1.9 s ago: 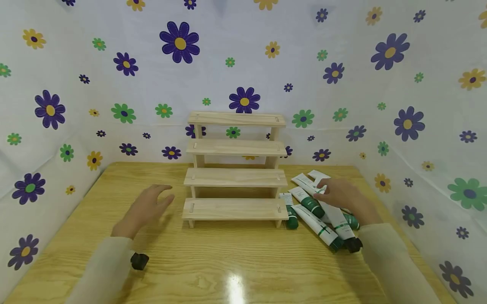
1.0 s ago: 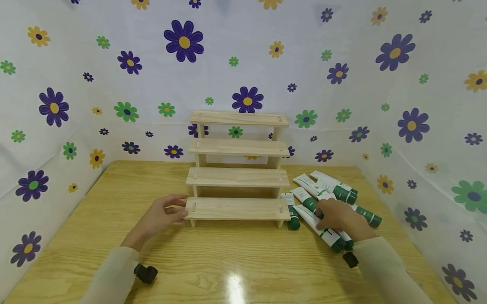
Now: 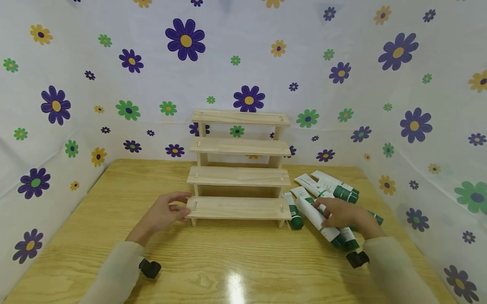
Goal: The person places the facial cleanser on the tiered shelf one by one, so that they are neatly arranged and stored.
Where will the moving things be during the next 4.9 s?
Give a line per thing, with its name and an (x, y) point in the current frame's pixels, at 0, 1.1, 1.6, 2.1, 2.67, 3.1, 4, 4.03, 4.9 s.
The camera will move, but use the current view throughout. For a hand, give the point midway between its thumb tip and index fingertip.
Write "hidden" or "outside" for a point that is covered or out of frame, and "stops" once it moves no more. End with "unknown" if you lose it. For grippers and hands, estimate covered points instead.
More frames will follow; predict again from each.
large white tube with green cap: (317, 220) (311, 181) (305, 167) (297, 158) (289, 147) (280, 134) (258, 101) (257, 100) (245, 94)
right hand: (316, 215) (312, 174) (304, 166) (295, 160) (287, 151) (278, 138) (255, 104) (254, 103) (242, 97)

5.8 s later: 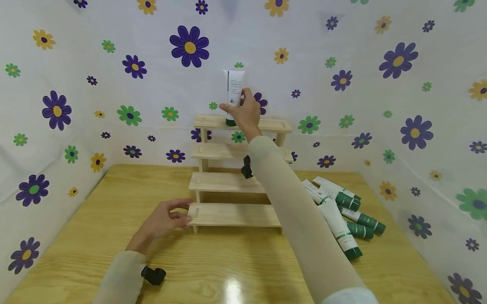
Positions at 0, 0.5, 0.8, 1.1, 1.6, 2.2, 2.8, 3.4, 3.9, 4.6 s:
right hand: (231, 100) (230, 100) (230, 101) (230, 102) (231, 105) (238, 107) (282, 150) (323, 188) (339, 206) (336, 218)

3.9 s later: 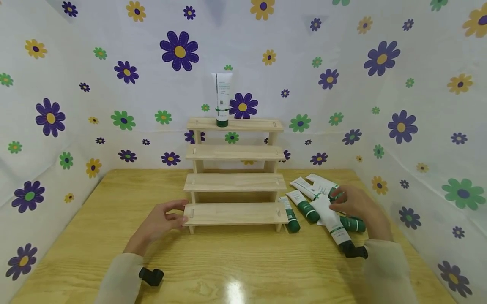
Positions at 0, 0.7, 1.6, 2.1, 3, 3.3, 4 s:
large white tube with green cap: (333, 223) (332, 224) (317, 230) (319, 223) (315, 189) (311, 169) (292, 131)
right hand: (330, 202) (328, 214) (317, 224) (317, 219) (313, 187) (310, 167) (291, 132)

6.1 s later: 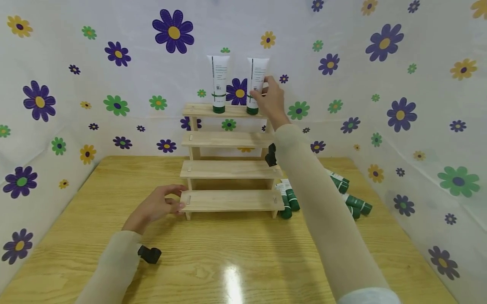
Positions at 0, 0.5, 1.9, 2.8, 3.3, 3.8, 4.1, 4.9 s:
small white and green tube: (291, 195) (291, 195) (291, 195) (291, 195) (294, 199) (296, 200) (301, 197) (301, 195)
small white and green tube: (284, 202) (284, 202) (284, 202) (284, 202) (284, 202) (287, 206) (294, 202) (296, 201)
right hand: (256, 87) (255, 88) (282, 113) (286, 176) (283, 192) (285, 196) (291, 197) (296, 196)

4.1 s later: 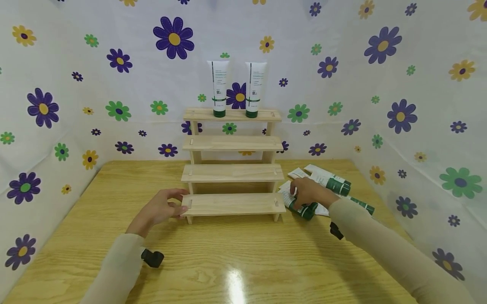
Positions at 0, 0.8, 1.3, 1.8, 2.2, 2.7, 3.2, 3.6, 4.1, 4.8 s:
small white and green tube: (302, 199) (302, 197) (303, 193) (301, 180) (303, 163) (293, 141) (275, 128) (258, 123) (241, 121) (222, 123)
small white and green tube: (295, 204) (296, 203) (297, 192) stops
right hand: (292, 200) (297, 199) (298, 198) (300, 180) (302, 161) (294, 141) (276, 127) (260, 122) (244, 120) (226, 122)

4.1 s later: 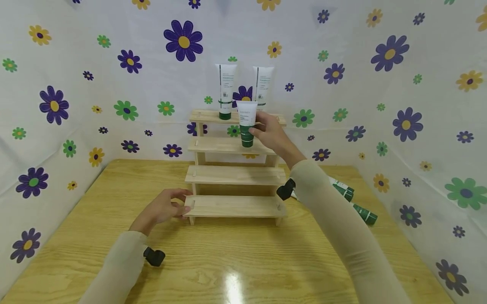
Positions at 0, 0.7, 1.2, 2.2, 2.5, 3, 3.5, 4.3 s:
small white and green tube: (247, 124) (228, 125) (218, 127) stops
right hand: (249, 123) (231, 124) (222, 126) (219, 126) (226, 125) (272, 133) (299, 163) (303, 186)

